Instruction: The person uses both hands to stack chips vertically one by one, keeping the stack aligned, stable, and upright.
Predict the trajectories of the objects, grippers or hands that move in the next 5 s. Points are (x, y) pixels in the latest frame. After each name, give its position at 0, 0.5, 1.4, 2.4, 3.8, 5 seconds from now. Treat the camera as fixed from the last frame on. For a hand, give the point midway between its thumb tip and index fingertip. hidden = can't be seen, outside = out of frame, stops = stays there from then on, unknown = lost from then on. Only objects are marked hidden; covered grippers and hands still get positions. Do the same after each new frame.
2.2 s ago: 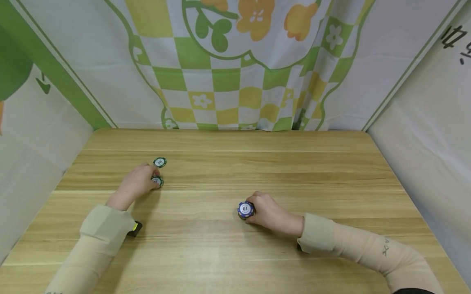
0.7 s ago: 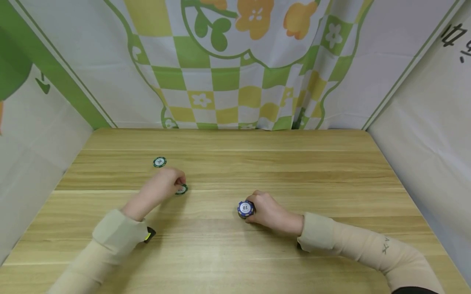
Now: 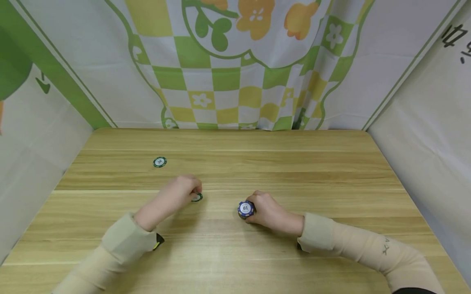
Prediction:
green poker chip: (197, 197) (204, 201) (220, 201) (234, 202) (244, 207) (245, 207)
left hand: (194, 195) (202, 199) (218, 197) (229, 196) (236, 200) (235, 197)

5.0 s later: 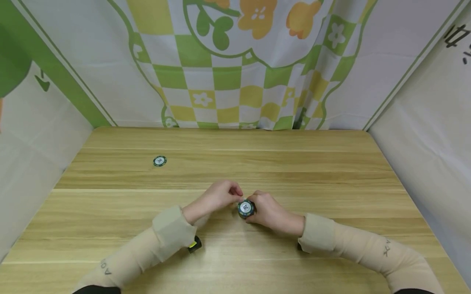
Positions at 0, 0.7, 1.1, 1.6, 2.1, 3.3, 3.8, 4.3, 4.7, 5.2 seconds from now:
left hand: (235, 197) (220, 191) (210, 183) (197, 169) (184, 161) (158, 156) (157, 163) (157, 163) (162, 161) (161, 161)

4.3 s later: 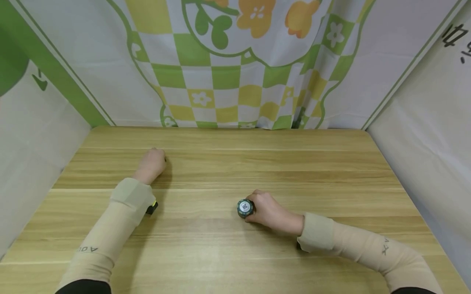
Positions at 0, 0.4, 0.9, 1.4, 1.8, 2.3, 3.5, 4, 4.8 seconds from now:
green poker chip: hidden (165, 161) (163, 164) (172, 168) (180, 171) (193, 176) (217, 188) (223, 195) (229, 201)
left hand: (156, 162) (160, 160) (160, 161) (169, 165) (178, 169) (190, 175) (213, 186) (219, 192) (225, 195)

